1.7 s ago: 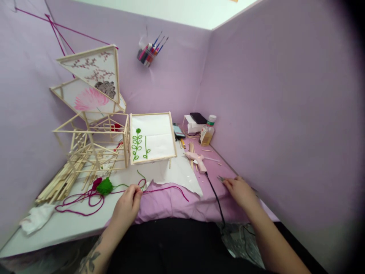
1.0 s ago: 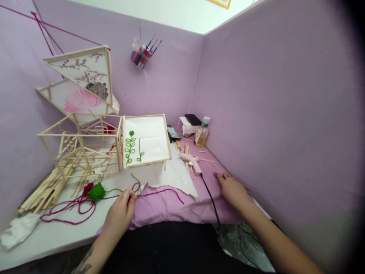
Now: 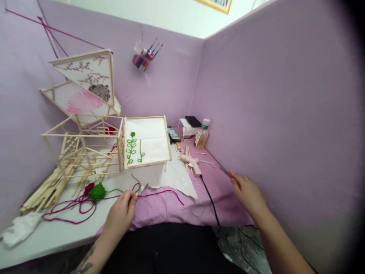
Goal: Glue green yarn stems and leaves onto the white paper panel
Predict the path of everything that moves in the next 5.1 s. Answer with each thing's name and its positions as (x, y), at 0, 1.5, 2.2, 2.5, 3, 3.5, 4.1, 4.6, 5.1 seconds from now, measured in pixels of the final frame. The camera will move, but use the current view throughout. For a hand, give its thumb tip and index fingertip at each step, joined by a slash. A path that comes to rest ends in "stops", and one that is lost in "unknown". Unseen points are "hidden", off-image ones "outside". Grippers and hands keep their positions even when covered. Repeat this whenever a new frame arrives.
pink hot glue gun: (191, 161) (191, 161) (191, 161) (191, 161) (191, 161) (191, 161) (191, 162) (195, 149) (163, 157)
red thread snips: (229, 174) (210, 177) stops
small green yarn leaf loop: hidden (157, 191) (157, 196) (157, 198) (158, 197) (158, 196) (153, 196) (138, 192) (137, 195)
left hand: (136, 197)/(135, 199) (159, 194)/(161, 197) (157, 215)/(155, 221) (152, 205)/(159, 201) (158, 198)/(161, 198) (157, 197)/(159, 202) (150, 195)/(151, 202) (136, 194)/(137, 199) (136, 196)/(138, 200)
right hand: (233, 182)/(230, 176) (159, 191)/(159, 194) (155, 209)/(157, 210) (158, 195)/(160, 199) (160, 195)/(161, 199) (159, 194)/(160, 199) (194, 167)/(197, 167) (193, 160)/(197, 155) (157, 170)/(156, 166)

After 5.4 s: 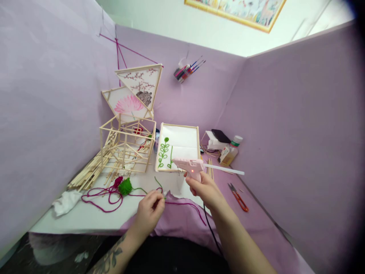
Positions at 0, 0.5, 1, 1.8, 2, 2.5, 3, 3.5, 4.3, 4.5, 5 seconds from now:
pink hot glue gun: (191, 166) (188, 166) (188, 166) (188, 165) (206, 164) (233, 181) stops
left hand: (162, 199)/(163, 204) (162, 199)/(164, 204) (163, 199)/(164, 204) (162, 199)/(164, 204) (163, 199)/(164, 205) (168, 159)/(167, 164) (171, 158)/(168, 162) (170, 158)/(167, 162) (170, 156)/(168, 156) stops

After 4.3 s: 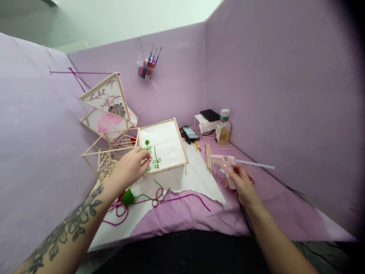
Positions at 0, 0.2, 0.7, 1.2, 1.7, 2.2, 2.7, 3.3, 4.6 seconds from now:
pink hot glue gun: (225, 163) (224, 163) (225, 162) (224, 163) (224, 163) (224, 163) (229, 162) (172, 161) (171, 160)
left hand: (150, 160)/(149, 161) (152, 162)/(153, 162) (151, 161)/(151, 162) (152, 160)/(154, 160) (154, 161)/(153, 163) (153, 160)/(152, 162) (146, 159)/(149, 156) (154, 174)/(152, 169) (156, 173)/(154, 167)
right hand: (227, 168)/(230, 169) (227, 168)/(229, 169) (227, 169)/(229, 170) (226, 168)/(229, 169) (225, 169)/(229, 169) (225, 168)/(229, 169) (223, 171)/(226, 171) (171, 171)/(172, 164) (171, 171)/(172, 162)

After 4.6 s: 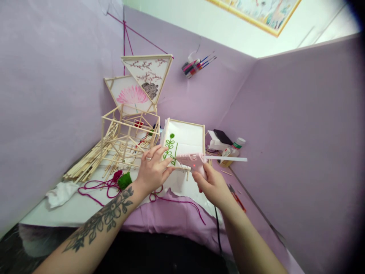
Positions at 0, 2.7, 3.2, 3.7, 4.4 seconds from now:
pink hot glue gun: (193, 161) (226, 173) (218, 178) stops
short green yarn piece: hidden hidden hidden (157, 179) (166, 177)
right hand: (194, 172)/(192, 163) (226, 175)/(223, 176) (228, 179)/(230, 181) (241, 197)/(238, 197) (238, 203)/(242, 201)

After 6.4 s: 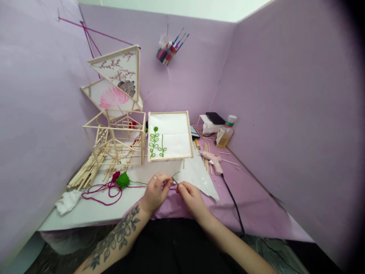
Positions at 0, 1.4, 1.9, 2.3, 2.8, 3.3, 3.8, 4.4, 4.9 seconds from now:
red thread snips: (177, 185) (241, 182) stops
left hand: (170, 183)/(171, 180) (171, 173)/(174, 174) (168, 171)/(170, 172) (171, 172)/(173, 173) (173, 171)/(173, 168) (178, 171)/(177, 175) (179, 176)/(176, 181) (178, 181)/(175, 184) (177, 176)/(177, 175)

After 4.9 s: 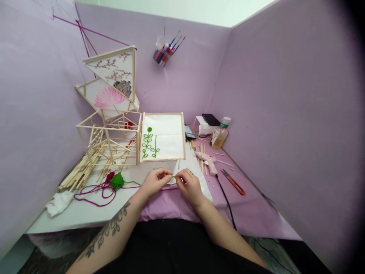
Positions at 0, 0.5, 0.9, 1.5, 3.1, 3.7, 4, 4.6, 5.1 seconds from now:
pink hot glue gun: (207, 161) (207, 161) (207, 161) (207, 161) (212, 152) (200, 168) (192, 178) stops
short green yarn piece: (174, 177) (174, 177) (174, 177) (175, 177) (169, 174) stops
left hand: (172, 176)/(172, 176) (173, 179)/(174, 175) (173, 179)/(175, 177) (172, 179)/(174, 177) (167, 176)/(169, 176) (165, 174)/(167, 172) stops
right hand: (178, 178)/(176, 180) (177, 177)/(175, 179) (177, 177)/(175, 179) (178, 177)/(175, 180) (208, 162)/(211, 159) unknown

